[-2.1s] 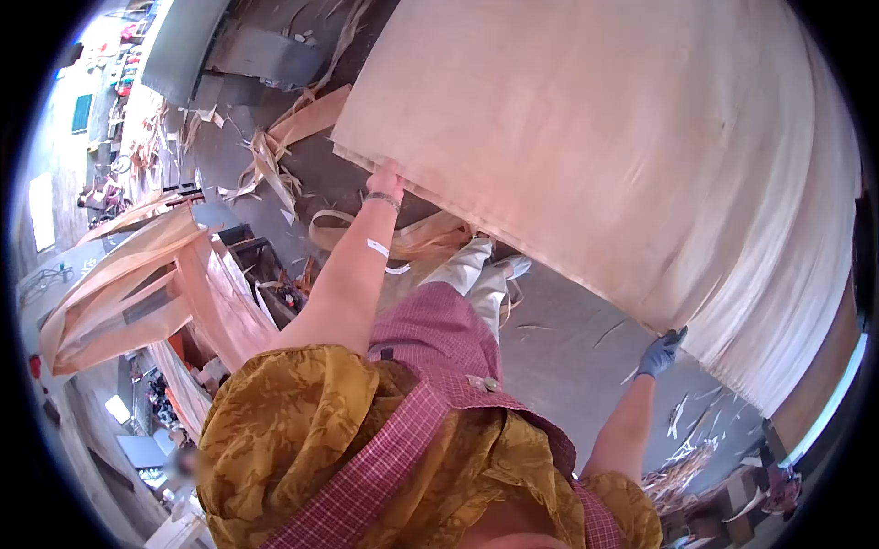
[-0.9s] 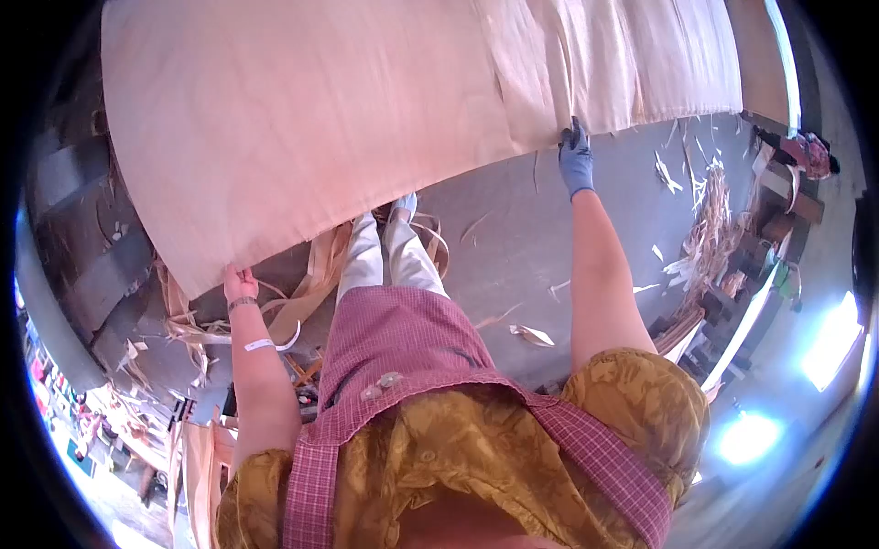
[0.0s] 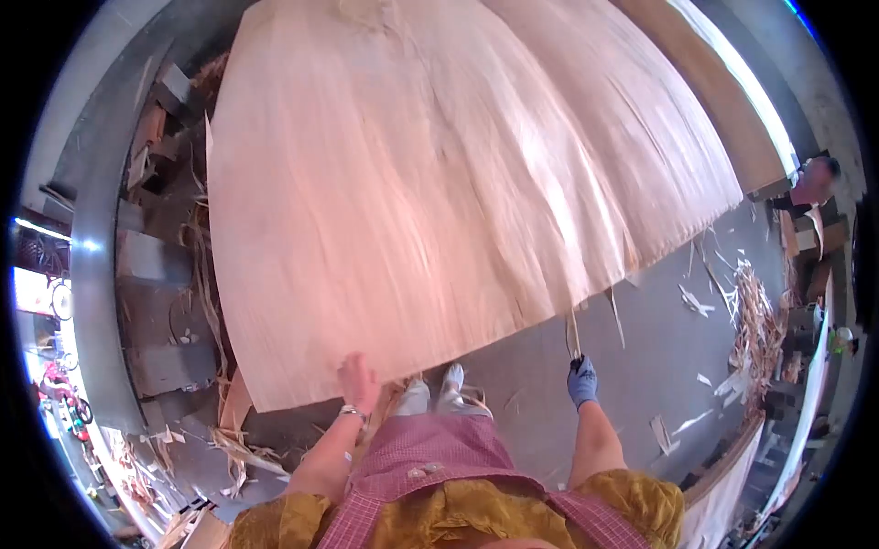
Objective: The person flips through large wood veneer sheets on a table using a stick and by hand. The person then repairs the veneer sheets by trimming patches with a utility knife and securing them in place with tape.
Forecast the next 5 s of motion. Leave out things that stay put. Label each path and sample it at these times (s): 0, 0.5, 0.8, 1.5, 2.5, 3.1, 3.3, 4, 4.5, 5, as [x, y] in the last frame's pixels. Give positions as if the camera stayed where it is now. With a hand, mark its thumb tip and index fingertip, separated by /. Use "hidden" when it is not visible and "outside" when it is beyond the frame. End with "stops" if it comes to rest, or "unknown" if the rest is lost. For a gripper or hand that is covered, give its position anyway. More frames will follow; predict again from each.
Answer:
large pale veneer sheet: [405, 178] [454, 144] [373, 135] stops
long bamboo stick: [571, 323] [624, 200] [650, 203] [560, 206] [527, 217] [467, 192] [317, 245] [371, 273] [488, 251] [494, 248]
curled thin veneer scrap: [371, 16] [371, 16] [371, 16] [371, 16] outside [117, 60] hidden [67, 178] [131, 110] [131, 110]
left hand: [373, 372]/[364, 357] [440, 353]/[425, 326] [531, 341]/[522, 317] [523, 346]/[508, 322] [463, 380]/[445, 366] [410, 392]/[398, 379] [395, 396]/[383, 384] [409, 386]/[401, 378] [426, 387]/[417, 377] [491, 362]/[482, 355]
right hand: [575, 360]/[581, 357] [659, 349]/[661, 358] [689, 358]/[691, 368] [648, 404]/[649, 408] [637, 383]/[635, 387] [577, 339]/[583, 338] [525, 363]/[535, 355] [608, 409]/[611, 403] [634, 405]/[640, 406] [611, 423]/[615, 421]

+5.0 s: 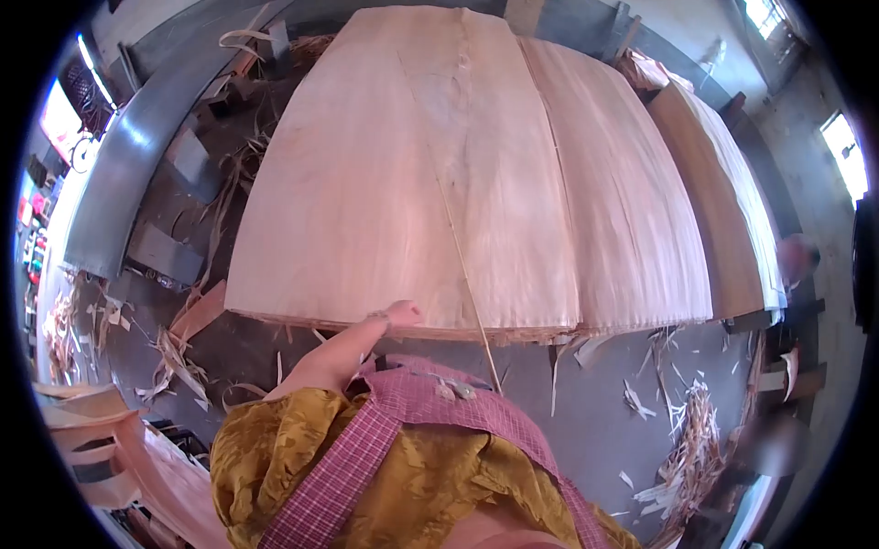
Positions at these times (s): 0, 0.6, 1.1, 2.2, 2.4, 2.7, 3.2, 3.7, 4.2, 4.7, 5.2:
long bamboo stick: [457, 247] [477, 266] [442, 278] [242, 127] [227, 133] [194, 182] [120, 206] [63, 217] [47, 230] [56, 224] [53, 235]
curled thin veneer scrap: [243, 40] [243, 40] [243, 40] [190, 48] [208, 52] hidden hidden hidden hidden hidden hidden
small utility knife: hidden hidden hidden hidden hidden hidden hidden [69, 241] [50, 241] hidden hidden
left hand: [423, 322]/[419, 319] [513, 393]/[509, 407] [462, 307]/[463, 319] [202, 367]/[206, 369] [219, 430]/[221, 433] [197, 434]/[200, 438] [112, 381]/[116, 381] [93, 377]/[93, 379] unknown
right hand: [505, 423]/[510, 427] [515, 438]/[520, 443] [512, 433]/[517, 436] [259, 163]/[261, 177] [235, 184]/[234, 199] [203, 218]/[203, 230] [125, 224]/[126, 232] [66, 236]/[69, 243] [49, 243]/[51, 247] [57, 240]/[57, 244] [56, 253]/[61, 252]

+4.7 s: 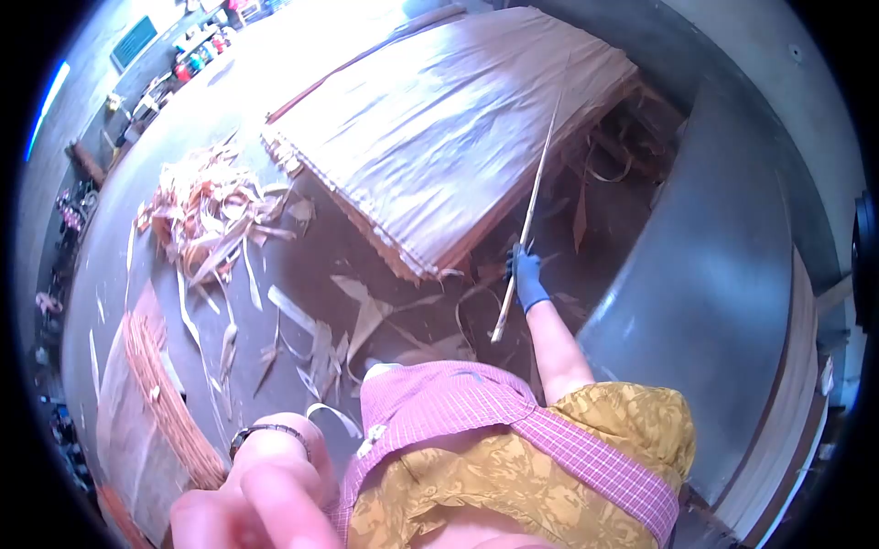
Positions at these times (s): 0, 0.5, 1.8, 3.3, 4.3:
long bamboo stick: [536, 192] [410, 140] [339, 183] [297, 120] hidden
large split veneer sheet: [446, 130] [446, 130] [415, 125] [348, 76] [529, 116]
small utility knife: hidden hidden [365, 148] hidden [422, 290]
right hand: [516, 240]/[511, 252] [400, 196]/[413, 202] [359, 148]/[370, 148] [323, 114]/[327, 118] [404, 276]/[415, 274]

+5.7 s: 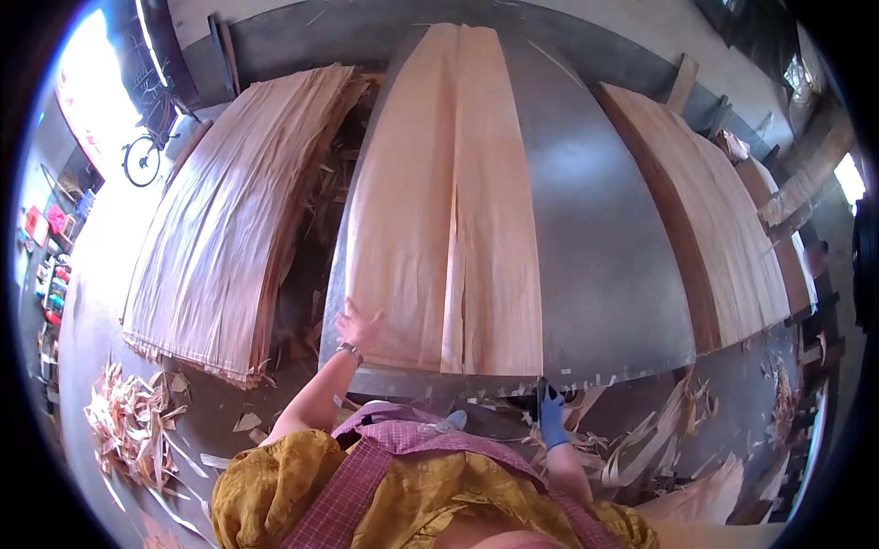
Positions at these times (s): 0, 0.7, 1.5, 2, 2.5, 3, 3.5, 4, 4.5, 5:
long bamboo stick: hidden hidden hidden hidden hidden hidden hidden [685, 374] [637, 317] [576, 256]
large split veneer sheet: [446, 206] [470, 199] [537, 204] [543, 211] [554, 215] [561, 210] [559, 211] [575, 215] [582, 221] [555, 212]
left hand: [384, 315]/[344, 298] [383, 323]/[382, 319] [430, 345]/[430, 356] [418, 345]/[422, 349] [416, 344]/[421, 348] [417, 342]/[422, 347] [415, 340]/[418, 343] [413, 341]/[418, 345] [412, 336]/[416, 343] [389, 361]/[397, 366]
right hand: [542, 380]/[540, 387] [520, 373]/[514, 384] [607, 358]/[607, 363] [622, 378]/[621, 384] [658, 352]/[652, 360] [651, 354]/[655, 358] [640, 353]/[637, 359] [689, 386]/[691, 391] [639, 350]/[653, 349] [607, 356]/[615, 355]

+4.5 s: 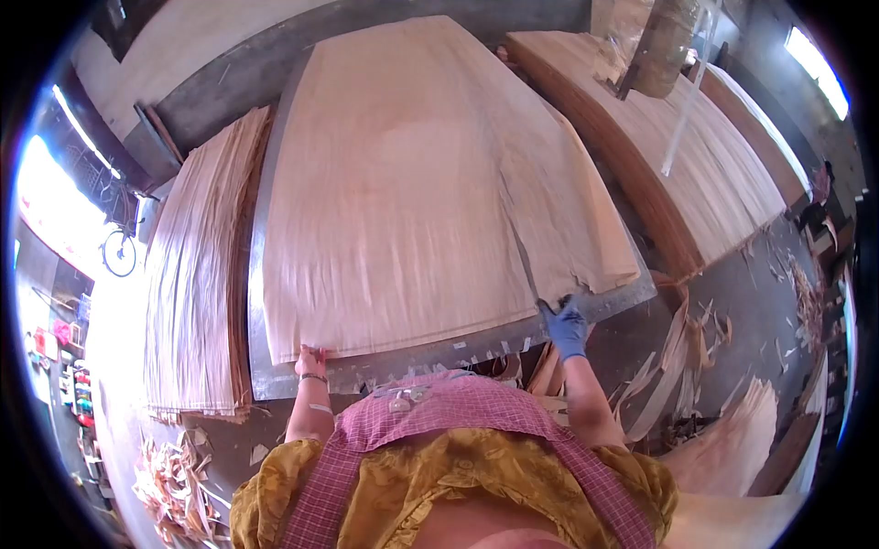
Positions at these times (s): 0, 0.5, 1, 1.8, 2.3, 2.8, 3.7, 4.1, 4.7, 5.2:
long bamboo stick: [550, 265] [458, 219] [428, 198] [429, 246] [484, 170] stops
large split veneer sheet: [419, 185] [396, 187] [390, 187] [398, 188] [429, 215] [427, 198] stops
reddish veneer patch strip: [545, 371] [545, 371] [545, 371] [545, 371] [545, 371] [545, 371] [545, 371] [545, 371] [562, 352] [601, 262]
left hand: [302, 342]/[308, 346] [295, 367]/[302, 370] [288, 362]/[298, 366] [296, 354]/[300, 360] [297, 356]/[301, 362] [348, 338]/[350, 351] [621, 242]/[616, 228] [615, 214]/[601, 190] [612, 219]/[595, 194] [614, 211]/[598, 188]
right hand: [544, 304]/[568, 298] [508, 319]/[522, 315] [497, 312]/[508, 308] [470, 326]/[483, 321] [570, 273]/[581, 267] [532, 503]/[531, 508] [650, 422]/[648, 424] [662, 347]/[661, 350] [574, 306]/[570, 308] [617, 229]/[613, 229]

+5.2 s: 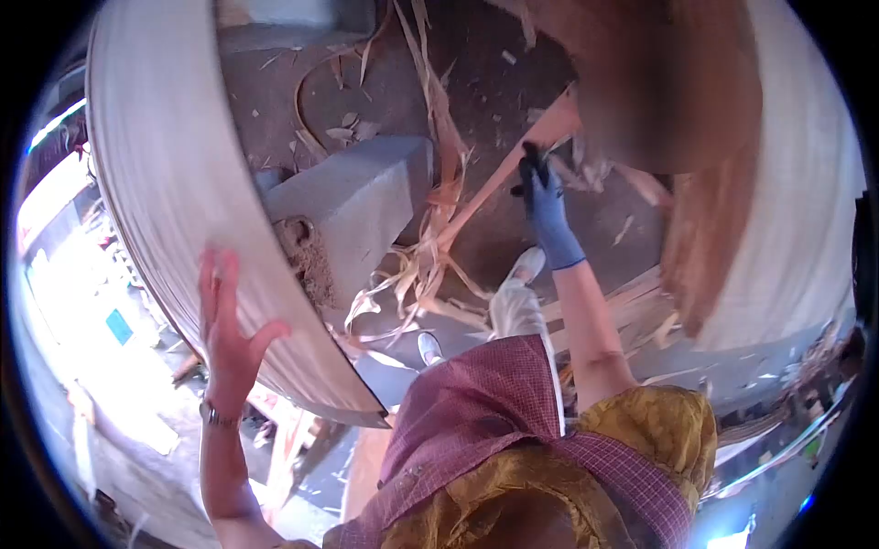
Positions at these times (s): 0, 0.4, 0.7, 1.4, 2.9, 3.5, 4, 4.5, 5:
reddish veneer patch strip: [515, 165] hidden hidden hidden [206, 239] [203, 240] [207, 215] [200, 224] [206, 213]
small utility knife: hidden hidden hidden hidden [102, 190] [103, 186] [76, 210] [238, 382] [207, 334]
left hand: [283, 327]/[230, 251] [271, 338]/[209, 276] unknown

